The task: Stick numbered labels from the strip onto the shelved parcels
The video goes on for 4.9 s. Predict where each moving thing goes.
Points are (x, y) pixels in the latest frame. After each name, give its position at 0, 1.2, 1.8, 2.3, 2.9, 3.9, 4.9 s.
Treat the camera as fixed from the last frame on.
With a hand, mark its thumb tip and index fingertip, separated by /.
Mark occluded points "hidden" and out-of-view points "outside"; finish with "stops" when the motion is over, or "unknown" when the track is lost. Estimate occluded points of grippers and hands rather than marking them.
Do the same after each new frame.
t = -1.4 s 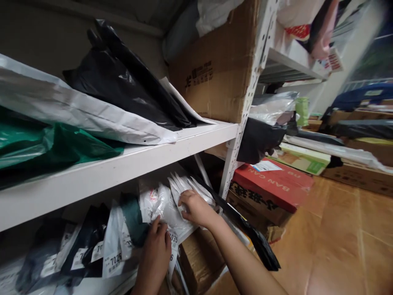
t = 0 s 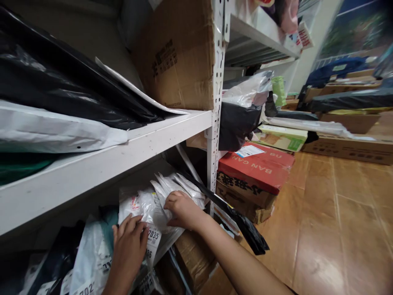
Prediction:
strip of numbered labels: (150, 256) (144, 289) (136, 287) (139, 291) (170, 287) (164, 264) (194, 269)
left hand: (145, 226)/(148, 227) (134, 269)/(132, 282) (127, 256)/(118, 262) (137, 267)/(138, 254) (167, 254)/(168, 262) (168, 215)/(173, 214) (171, 227)/(178, 230)
right hand: (168, 223)/(165, 210) (149, 244)/(152, 249) (147, 231)/(143, 229) (147, 244)/(141, 227) (171, 253)/(171, 251) (169, 216)/(172, 206) (189, 242)/(194, 243)

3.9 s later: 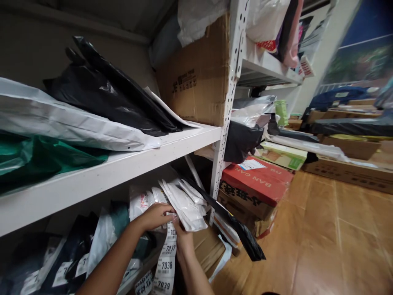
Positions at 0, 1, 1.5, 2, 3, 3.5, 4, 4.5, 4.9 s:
strip of numbered labels: (166, 262) (194, 270) (184, 262) (182, 256) (186, 264) (190, 257) (191, 269) (207, 268) (202, 258)
left hand: (173, 216)/(177, 216) (176, 227)/(181, 231) (182, 223)/(182, 229) (178, 221)/(180, 222) (186, 222)/(184, 229) (188, 227)/(185, 228) (183, 224)/(182, 222) (179, 225)/(185, 219) (190, 211)/(189, 217)
right hand: (174, 217)/(176, 209) (192, 243)/(195, 247) (184, 230)/(185, 236) (183, 233)/(184, 244) (190, 230)/(190, 242) (189, 234)/(184, 231) (188, 237)/(188, 245) (204, 247)/(198, 248) (192, 218)/(191, 222)

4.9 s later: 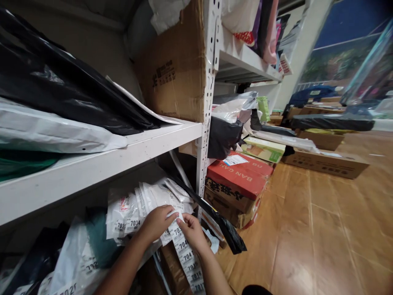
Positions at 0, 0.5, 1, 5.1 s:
strip of numbered labels: (185, 258) (184, 247) (196, 250) hidden
white plastic parcel: hidden (162, 218) (175, 213) (178, 206)
left hand: (174, 211)/(173, 217) (171, 210)/(173, 208) (171, 210)/(172, 201) (186, 200)/(188, 200)
right hand: (176, 218)/(176, 222) (178, 215)/(187, 227) (182, 232)/(194, 236) unknown

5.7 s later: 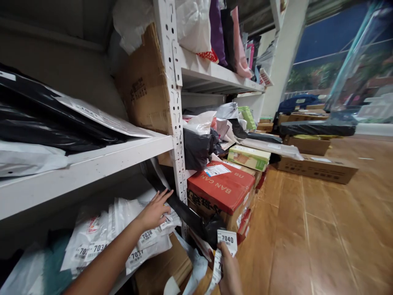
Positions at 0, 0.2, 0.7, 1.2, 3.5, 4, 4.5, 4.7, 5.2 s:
strip of numbered labels: (219, 262) (222, 266) (173, 259) (179, 250) hidden hidden (216, 263) (210, 263) (188, 250)
long black plastic parcel: (193, 220) (194, 222) (197, 223) (197, 223) (188, 219) (188, 240) (190, 244) (188, 245) (179, 245)
white label numbered 7041: hidden hidden hidden hidden hidden hidden (208, 238) (201, 241) (174, 217)
left hand: (163, 217)/(167, 217) (163, 216)/(169, 216) (165, 216)/(169, 217) (163, 218)/(166, 213) (167, 213)/(176, 205) (168, 222)/(175, 225) (177, 246)/(185, 242) (182, 246)/(180, 232) (170, 228)/(179, 208)
right hand: (217, 241)/(218, 241) (217, 248)/(216, 253) (164, 229)/(165, 226) (173, 225)/(169, 226) unknown

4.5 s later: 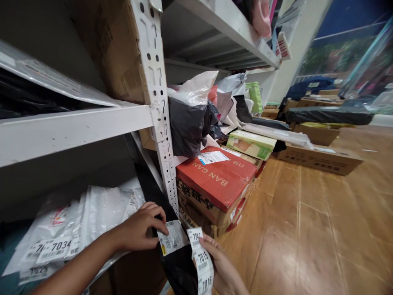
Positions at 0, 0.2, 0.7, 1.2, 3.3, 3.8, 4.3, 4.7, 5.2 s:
strip of numbered labels: (202, 264) (194, 263) (172, 245) (175, 245) hidden hidden (202, 271) (185, 263) (187, 256)
long black plastic parcel: (173, 242) (170, 242) (161, 241) (163, 242) (170, 239) (170, 240) (178, 225) (176, 214) (174, 204)
white label numbered 7041: (195, 235) (186, 237) (159, 208) (159, 211) (158, 211) (158, 212) hidden hidden hidden
left hand: (159, 242)/(168, 237) (164, 243)/(164, 225) (154, 220)/(166, 199) (144, 219)/(161, 212) (145, 221)/(166, 220) (143, 229)/(166, 225) (166, 224)/(171, 217) (173, 217)/(172, 210) (151, 202)/(149, 186)
right hand: (198, 236)/(194, 237) (191, 236)/(185, 238) (159, 204)/(162, 213) (159, 209)/(163, 216) unknown

